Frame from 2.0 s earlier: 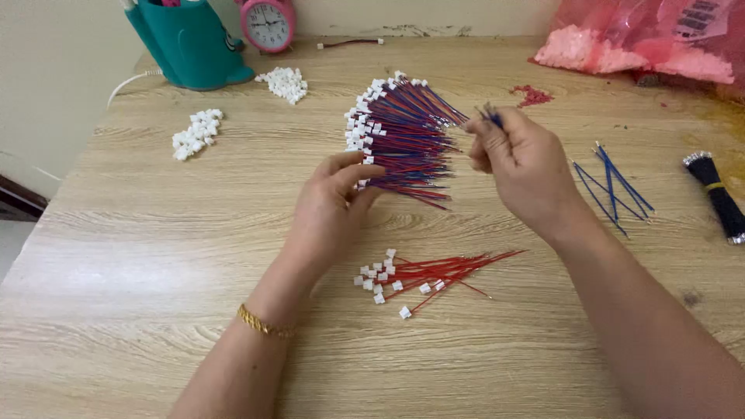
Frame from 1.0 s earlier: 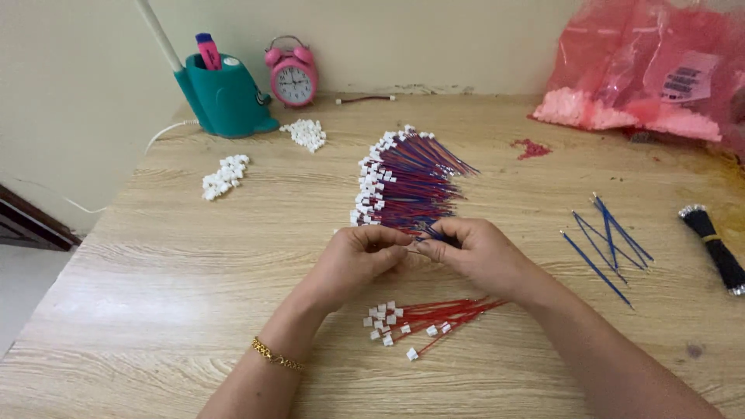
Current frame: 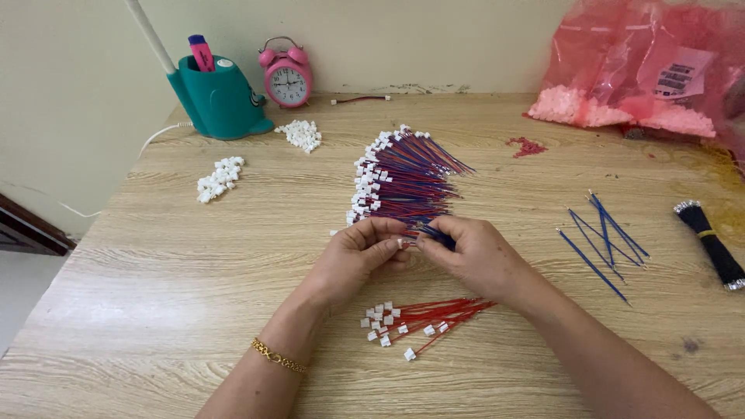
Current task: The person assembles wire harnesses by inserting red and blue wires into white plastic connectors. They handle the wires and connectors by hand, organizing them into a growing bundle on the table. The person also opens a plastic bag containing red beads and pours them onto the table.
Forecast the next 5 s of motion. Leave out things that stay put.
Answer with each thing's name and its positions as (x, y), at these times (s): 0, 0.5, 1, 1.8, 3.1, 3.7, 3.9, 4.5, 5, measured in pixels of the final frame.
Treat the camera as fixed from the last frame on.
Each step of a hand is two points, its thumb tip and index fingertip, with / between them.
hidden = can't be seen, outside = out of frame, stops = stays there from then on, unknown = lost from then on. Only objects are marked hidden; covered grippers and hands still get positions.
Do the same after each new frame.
small bunch of blue wires: (438, 236) (435, 241) (445, 211) (434, 213) (440, 230) (439, 235) stops
red wire with white connector: hidden hidden hidden (426, 310) (412, 244) stops
left hand: (397, 240)/(403, 227) (401, 243)/(405, 229) (390, 238)/(391, 228) (399, 315)/(396, 307) (404, 244)/(405, 243) (396, 236)/(405, 231) stops
right hand: (422, 244)/(422, 244) (417, 246)/(420, 245) (437, 212)/(432, 218) (436, 218)/(434, 224) (416, 237)/(416, 237) (421, 240)/(420, 246) stops

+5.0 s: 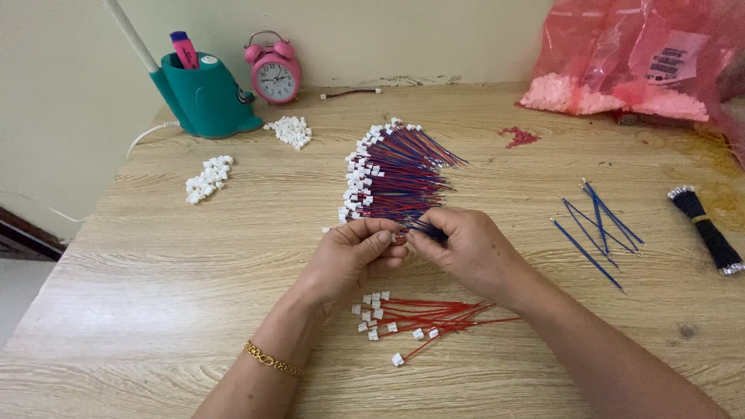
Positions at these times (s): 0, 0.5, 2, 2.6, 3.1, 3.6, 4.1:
small bunch of blue wires: (431, 230) (429, 232) (429, 208) (417, 219) (424, 214) (411, 232) (433, 228)
red wire with white connector: (431, 340) (431, 340) (437, 353) (402, 232) (405, 237) (402, 243) (404, 235)
left hand: (389, 233)/(396, 228) (388, 233)/(397, 229) (404, 371)/(397, 357) (390, 236)/(387, 221) (393, 239)/(394, 226) (397, 236)/(397, 234) (390, 236)/(396, 224)
right hand: (414, 238)/(419, 239) (414, 240)/(419, 241) (422, 217)/(426, 227) (416, 225)/(412, 231) (425, 220)/(421, 221) (409, 236)/(402, 239) (415, 235)/(414, 237)

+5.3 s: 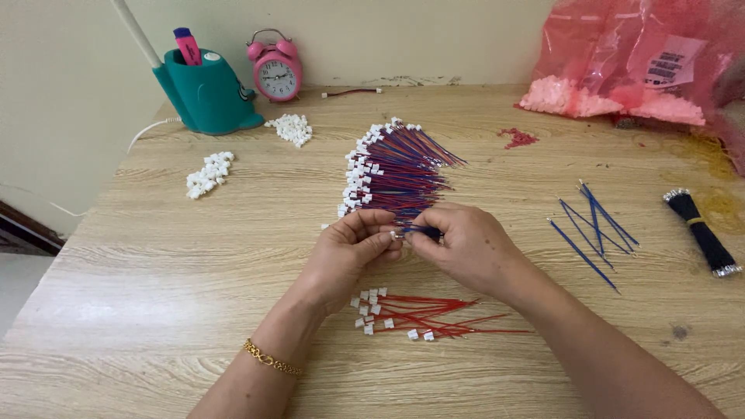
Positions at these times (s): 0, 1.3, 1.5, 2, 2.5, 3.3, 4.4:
small bunch of blue wires: (426, 232) (485, 159) (479, 161) (452, 195) (450, 208) (433, 225) (427, 229)
red wire with white connector: (451, 326) (451, 326) (451, 326) (465, 355) (407, 230) (400, 232) (402, 234)
left hand: (390, 235)/(392, 217) (381, 232)/(383, 215) (416, 319)/(413, 305) (425, 337)/(415, 329) (393, 233)/(391, 217) stops
right hand: (411, 234)/(415, 237) (465, 164)/(457, 168) (459, 165)/(456, 178) (431, 200)/(426, 191) (428, 216)/(422, 214) (413, 230)/(410, 229) (405, 236)/(413, 241)

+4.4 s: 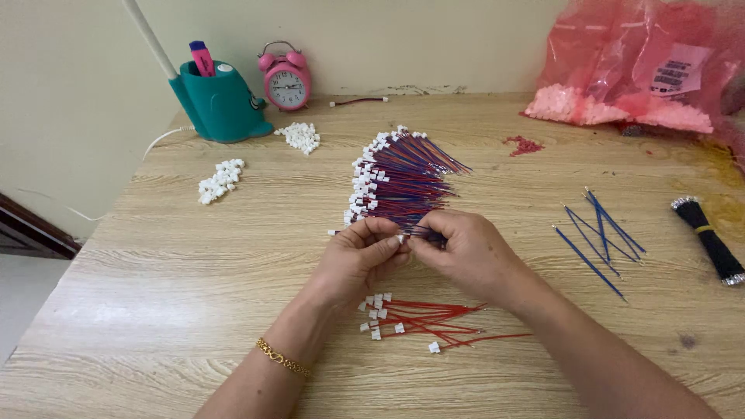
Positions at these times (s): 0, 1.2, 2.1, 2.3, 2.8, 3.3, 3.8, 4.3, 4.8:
small bunch of blue wires: (431, 235) (433, 219) (462, 210) (444, 213) (438, 227) (437, 227) (434, 230) stops
red wire with white connector: (406, 240) (409, 234) (420, 245) (420, 245) hidden hidden hidden hidden hidden
red wire with white connector: (482, 339) (482, 339) (454, 361) (471, 358) (427, 247) (417, 248) (410, 240) (428, 265) (427, 264)
left hand: (398, 240)/(396, 228) (389, 233)/(386, 221) (442, 364)/(435, 353) (430, 314)/(436, 316) (405, 233)/(405, 230) (402, 234)/(408, 233) (394, 232)/(398, 218) (390, 230)/(390, 218) (390, 230)/(391, 219)
right hand: (409, 242)/(417, 247) (424, 221)/(423, 234) (442, 208)/(447, 222) (432, 217)/(434, 226) (424, 231)/(422, 233) (420, 235)/(416, 233) (416, 236)/(415, 236) stops

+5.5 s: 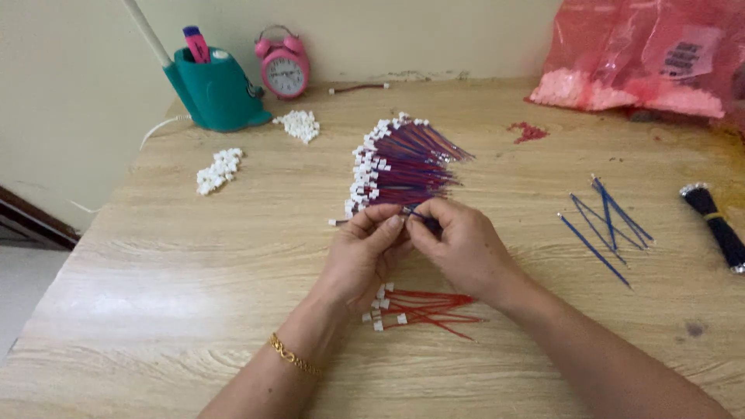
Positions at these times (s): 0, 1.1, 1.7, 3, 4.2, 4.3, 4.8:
small bunch of blue wires: (426, 220) (417, 233) (411, 236) (414, 234) hidden hidden hidden
red wire with white connector: hidden (429, 295) (410, 262) (394, 238) (397, 234) (397, 234) hidden
red wire with white connector: hidden hidden hidden (425, 291) (426, 291) (427, 291) (397, 253)
left hand: (398, 220)/(399, 211) (391, 288)/(388, 280) (389, 279)/(394, 265) (384, 236)/(383, 217) (389, 287)/(386, 273) (388, 288)/(387, 277) (383, 257)/(386, 246)
right hand: (410, 224)/(412, 225) (421, 238)/(425, 242) (413, 242)/(413, 245) (405, 237)/(407, 239) (409, 223)/(398, 223) (404, 228)/(395, 227) (407, 244)/(406, 245)

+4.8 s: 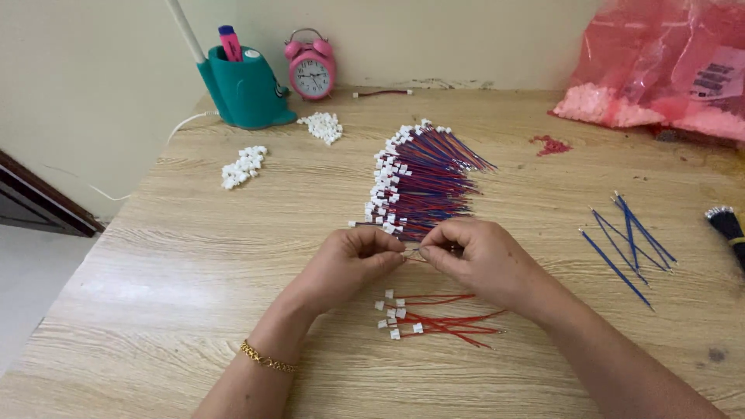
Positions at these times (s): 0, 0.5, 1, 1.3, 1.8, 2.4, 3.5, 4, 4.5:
set of loose blue wires: (626, 246) (626, 246) (626, 246) (626, 246) (626, 246) (626, 246) (637, 246) (646, 259) (663, 225)
red wire with white connector: (416, 258) (412, 252) (415, 253) (415, 254) (415, 252) (414, 248) (432, 243) (440, 253) (440, 253)
left hand: (401, 262)/(404, 251) (402, 249)/(403, 243) (405, 252)/(406, 244) (405, 252)/(406, 243) (405, 249)/(406, 241) (405, 247)/(407, 240) (381, 237)/(386, 218) (363, 269)/(372, 242) (433, 346)/(440, 324)
right hand: (427, 251)/(425, 251) (422, 249)/(423, 255) (422, 246)/(430, 257) (424, 248)/(430, 260) (424, 248)/(432, 258) (417, 249)/(425, 255) (614, 248)/(629, 258) (621, 257)/(620, 259) (615, 221)/(604, 203)

